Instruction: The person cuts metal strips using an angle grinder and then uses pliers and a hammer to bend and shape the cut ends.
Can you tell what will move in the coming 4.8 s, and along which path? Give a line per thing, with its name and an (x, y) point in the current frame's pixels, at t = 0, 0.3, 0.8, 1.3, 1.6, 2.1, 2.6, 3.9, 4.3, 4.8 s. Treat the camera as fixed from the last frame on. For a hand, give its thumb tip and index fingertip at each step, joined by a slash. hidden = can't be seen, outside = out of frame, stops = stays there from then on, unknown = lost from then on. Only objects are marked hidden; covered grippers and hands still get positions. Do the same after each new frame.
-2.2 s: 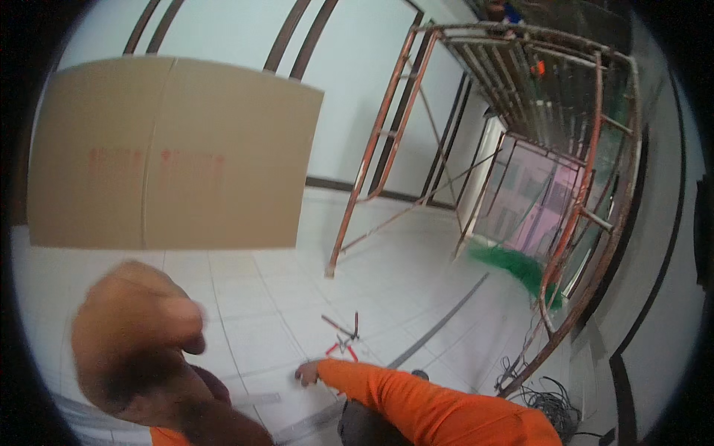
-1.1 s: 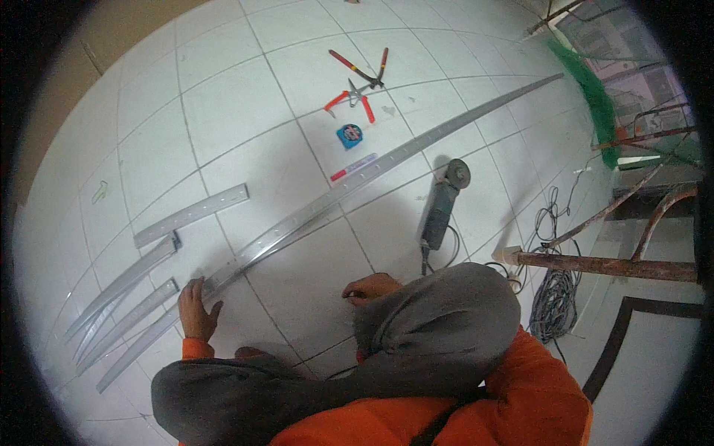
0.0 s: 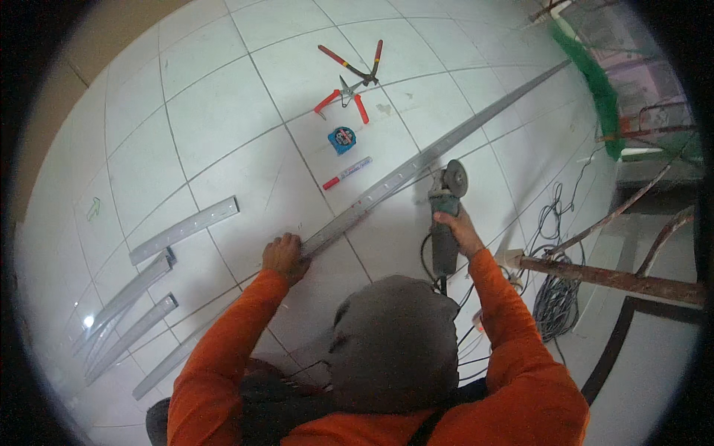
teal and black angle grinder: (446, 214) (427, 208) (364, 171) (344, 138) (345, 142) (401, 176) (395, 193) (395, 222) (389, 219) (391, 216)
long silver metal strip: (335, 229) (359, 198) (322, 231) (322, 231) (322, 231) (322, 231) (322, 231) (314, 220) (306, 225) (304, 226)
left hand: (306, 261)/(295, 245) (350, 207)/(343, 171) (395, 229)/(378, 210) (359, 211)/(335, 168) (380, 221)/(342, 180) (436, 237)/(416, 220) (418, 247)/(391, 221) (294, 247)/(284, 228) (296, 243)/(283, 225) (297, 242)/(284, 226)
right hand: (436, 215)/(440, 202) (419, 221)/(424, 203) (369, 168)/(372, 157) (367, 101)/(351, 110) (367, 129)/(356, 130) (452, 159)/(405, 163) (430, 181)/(393, 183) (401, 240)/(412, 218) (398, 235)/(410, 213) (400, 232)/(412, 210)

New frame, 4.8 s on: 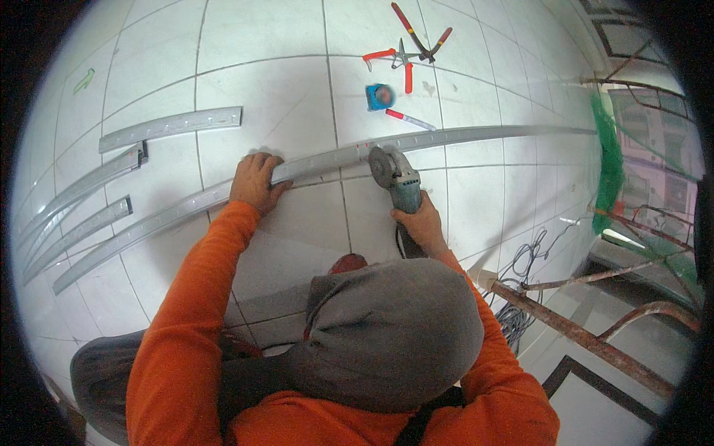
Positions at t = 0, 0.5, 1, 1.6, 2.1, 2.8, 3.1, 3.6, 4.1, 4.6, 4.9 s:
teal and black angle grinder: (404, 193) (405, 191) (404, 187) (403, 185) (403, 181) (412, 177) (414, 183) (405, 184) (405, 175) (420, 186) (408, 192)
right hand: (395, 212)/(414, 195) (397, 212)/(408, 196) (397, 206)/(406, 192) (393, 203)/(408, 187) (392, 198)/(410, 184) (401, 193)/(416, 178) (402, 200)/(418, 185) (397, 203)/(412, 188) (394, 191)/(405, 174) (406, 202)/(420, 187) (398, 210)/(414, 195)

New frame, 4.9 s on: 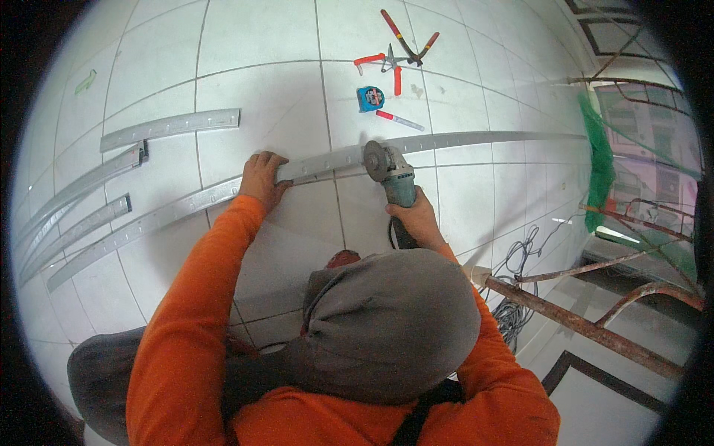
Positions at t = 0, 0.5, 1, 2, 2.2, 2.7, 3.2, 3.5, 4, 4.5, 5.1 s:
teal and black angle grinder: (398, 190) (394, 188) (392, 184) (405, 180) (401, 186) (397, 190) (410, 181) (419, 162) (392, 123) (314, 122) (299, 186)
long silver metal strip: (301, 169) (298, 168) (295, 170) (302, 170) (302, 170) (300, 171) (232, 187) (144, 202) (108, 160) (128, 173) (113, 164)
left hand: (285, 185)/(283, 161) (286, 183)/(282, 161) (286, 183)/(283, 162) (285, 184)/(285, 166) (288, 183)/(287, 166) (287, 183)/(286, 168) (282, 184)/(286, 166) (261, 177)/(283, 156) (193, 175)/(196, 166) (172, 196)/(158, 192) (117, 158)/(137, 155)
right hand: (390, 207)/(404, 193) (385, 205)/(399, 191) (386, 204)/(397, 185) (393, 196)/(407, 182) (391, 203)/(407, 189) (385, 208)/(399, 191) (390, 203)/(405, 189) (411, 183)/(424, 169) (393, 147)/(398, 125) (318, 148)/(326, 119) (299, 214)/(298, 170)

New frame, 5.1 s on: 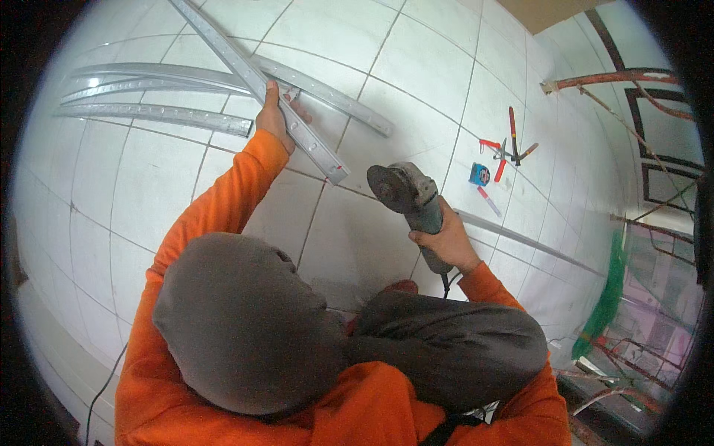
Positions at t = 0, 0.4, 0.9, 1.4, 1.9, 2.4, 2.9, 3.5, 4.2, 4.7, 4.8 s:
teal and black angle grinder: (422, 213) (414, 201) (411, 202) (411, 203) (411, 200) (406, 198) (402, 196) (409, 203) stops
left hand: (273, 83)/(290, 96) (267, 73)/(288, 88) (270, 74)/(289, 90) (271, 74)/(289, 92) (270, 79)/(288, 96) (270, 82)/(288, 98) (269, 83)/(288, 99) (248, 76)/(277, 91) (244, 78)/(277, 90) stops
right hand: (413, 233)/(424, 201) (406, 225)/(418, 192) (404, 226)/(415, 194) (404, 227)/(416, 193) (403, 223)/(412, 192) (400, 219)/(407, 188) (397, 220)/(406, 187) (402, 228)/(413, 194) stops

